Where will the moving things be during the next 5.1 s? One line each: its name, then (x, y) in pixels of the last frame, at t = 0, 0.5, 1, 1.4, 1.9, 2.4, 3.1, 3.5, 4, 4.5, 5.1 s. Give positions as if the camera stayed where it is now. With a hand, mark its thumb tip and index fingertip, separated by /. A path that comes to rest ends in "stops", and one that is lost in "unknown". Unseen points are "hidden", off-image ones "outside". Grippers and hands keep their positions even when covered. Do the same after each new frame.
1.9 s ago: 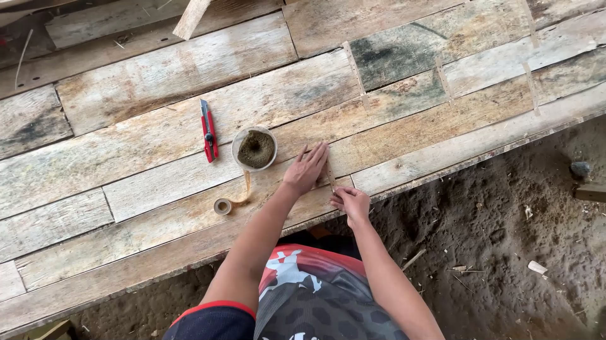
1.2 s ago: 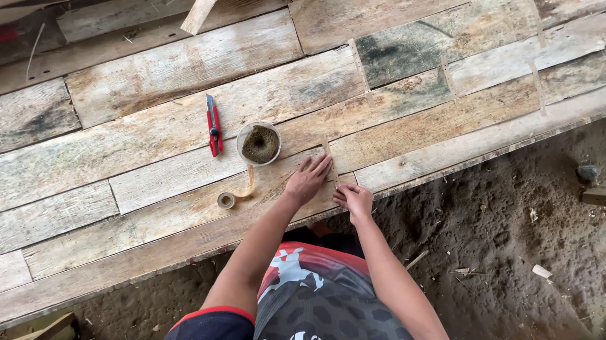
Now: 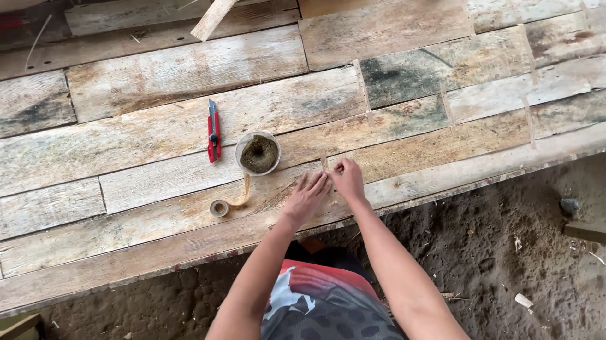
left hand: (316, 202)/(330, 185) (318, 201)/(330, 182) (324, 202)/(331, 180) (324, 203)/(330, 184) (325, 202)/(332, 183) (326, 201)/(332, 184) (327, 201)/(333, 182) (327, 203)/(333, 180) (328, 203)/(333, 179) (322, 197)/(330, 181) (236, 201)/(226, 185)
right hand: (327, 173)/(334, 171) (324, 167)/(335, 169) (325, 161)/(337, 169) (327, 171)/(340, 171) (336, 186)/(342, 171) (336, 192)/(342, 171) (339, 200)/(340, 173) (335, 192)/(341, 171) (332, 173)/(340, 170) (328, 172)/(339, 170) (327, 156)/(329, 160)

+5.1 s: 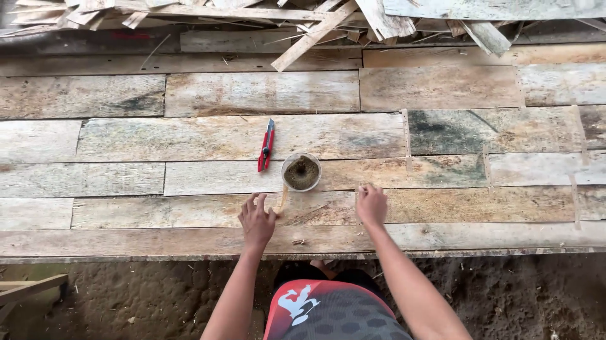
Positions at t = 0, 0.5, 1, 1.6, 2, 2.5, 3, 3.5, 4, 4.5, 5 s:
roll of brown paper tape: (258, 214) (260, 213) (260, 215) (279, 217) (280, 225) stops
left hand: (270, 212)/(265, 196) (264, 221)/(265, 211) (267, 225)/(264, 213) (283, 229)/(276, 218) (284, 210)/(276, 211) (263, 191)/(261, 174) (258, 193)/(261, 174) (257, 192)/(261, 176) (256, 189)/(254, 168) (251, 177)/(246, 161) (236, 162)/(247, 159)
right hand: (359, 191)/(360, 195) (317, 174)/(323, 176) (326, 184)/(323, 188) (287, 193)/(285, 197) (288, 189)/(285, 190) (265, 191)/(264, 193) (256, 190)/(258, 186) (256, 192)/(258, 190) (256, 188)/(258, 187) (256, 189)/(261, 178) (260, 180)/(262, 183)

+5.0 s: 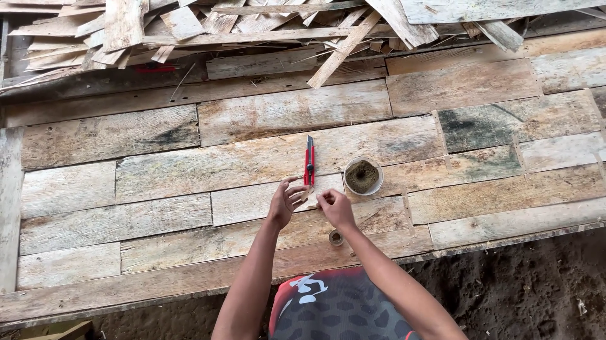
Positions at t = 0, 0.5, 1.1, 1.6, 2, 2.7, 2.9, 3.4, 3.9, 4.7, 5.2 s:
short strip of brown tape: (312, 196) (314, 190) (361, 180) (364, 179) (367, 178) (366, 181) (370, 181) (429, 204) (442, 231) (438, 240) (435, 240)
left hand: (287, 183)/(295, 178) (292, 180)/(296, 173) (330, 193)/(336, 184) (355, 207)/(364, 186) (356, 204)/(364, 181) (356, 200)/(360, 183) (353, 197)/(358, 182) (354, 202)/(365, 183) (404, 248)/(412, 238) (423, 265)/(433, 248) (421, 266)/(429, 244)
right hand: (315, 197)/(318, 200) (313, 198)/(316, 196) (366, 183)/(367, 182) (365, 180)/(378, 171) (369, 176)/(380, 170) (368, 183)/(369, 184) (376, 184)/(377, 184) (437, 210)/(439, 209) (444, 234)/(442, 232) (440, 239)/(437, 235) (440, 239)/(438, 236)

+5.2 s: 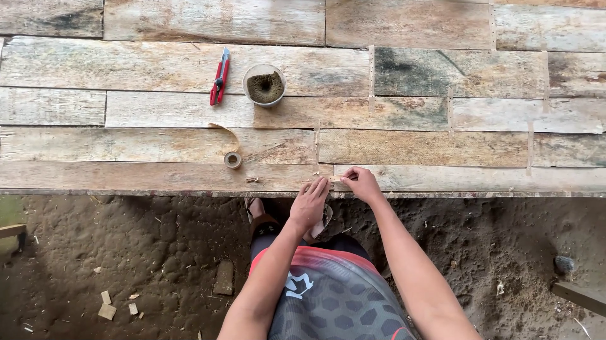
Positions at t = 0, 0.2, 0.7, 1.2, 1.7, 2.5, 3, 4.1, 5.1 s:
right hand: (342, 180)/(342, 177) (339, 180)/(341, 178) (338, 180)/(348, 178) (332, 180)/(349, 175) (329, 179)/(348, 172) (333, 178)/(348, 172) (333, 178)/(348, 171) (331, 178)/(348, 172) (338, 175)/(349, 172)

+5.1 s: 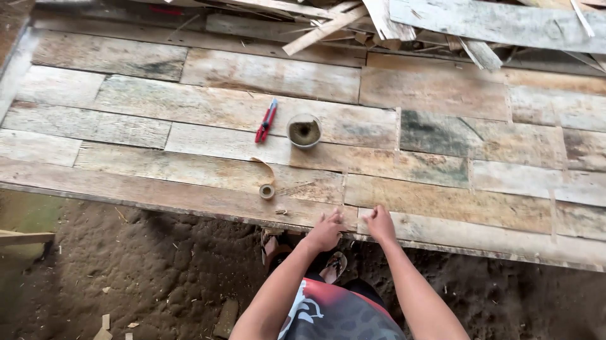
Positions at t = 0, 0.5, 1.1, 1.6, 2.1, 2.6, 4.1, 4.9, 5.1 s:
short strip of brown tape: hidden hidden hidden hidden hidden hidden (252, 142) (271, 135) (301, 137)
left hand: (341, 238)/(348, 232) (304, 200)/(290, 201) (248, 156)/(239, 164) (248, 146)/(233, 157) (253, 159)/(254, 140) (249, 166)/(258, 150) (234, 127)/(245, 129) (242, 131)/(249, 129) (259, 139)/(265, 135)
right hand: (360, 218)/(371, 217) (366, 197)/(364, 197) (277, 165)/(277, 166) (261, 166)/(264, 166) (256, 163)/(256, 160) (245, 162)/(248, 160) (248, 140)/(249, 149) (273, 142)/(277, 139) (302, 143)/(305, 142)

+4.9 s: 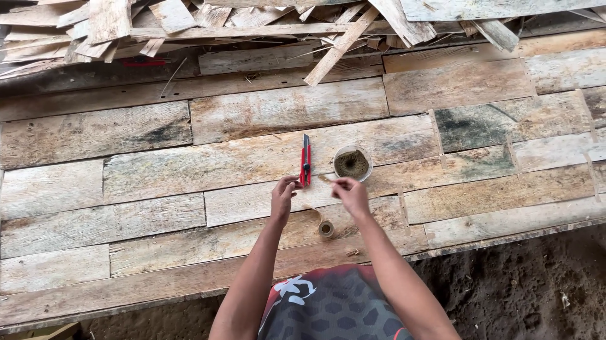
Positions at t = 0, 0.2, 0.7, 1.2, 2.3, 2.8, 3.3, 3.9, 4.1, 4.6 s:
short strip of brown tape: (326, 179) (349, 168) (352, 166) (350, 166) (352, 167) (356, 171) (398, 181) (426, 226) (430, 231) (429, 237)
left hand: (293, 184)/(298, 178) (311, 186)/(317, 180) (346, 193)/(355, 169) (343, 193)/(348, 167) (347, 193)/(353, 170) (346, 195)/(352, 169) (365, 195)/(363, 188) (414, 230)/(412, 224) (419, 232)/(415, 226) (419, 234)/(414, 226)
right hand: (331, 187)/(333, 182) (352, 173)/(354, 172) (357, 169)/(366, 163) (351, 166)/(369, 154) (357, 168)/(360, 170) (363, 174)/(362, 173) (407, 186)/(407, 182) (436, 225)/(433, 224) (443, 233)/(440, 233) (442, 242)/(440, 242)

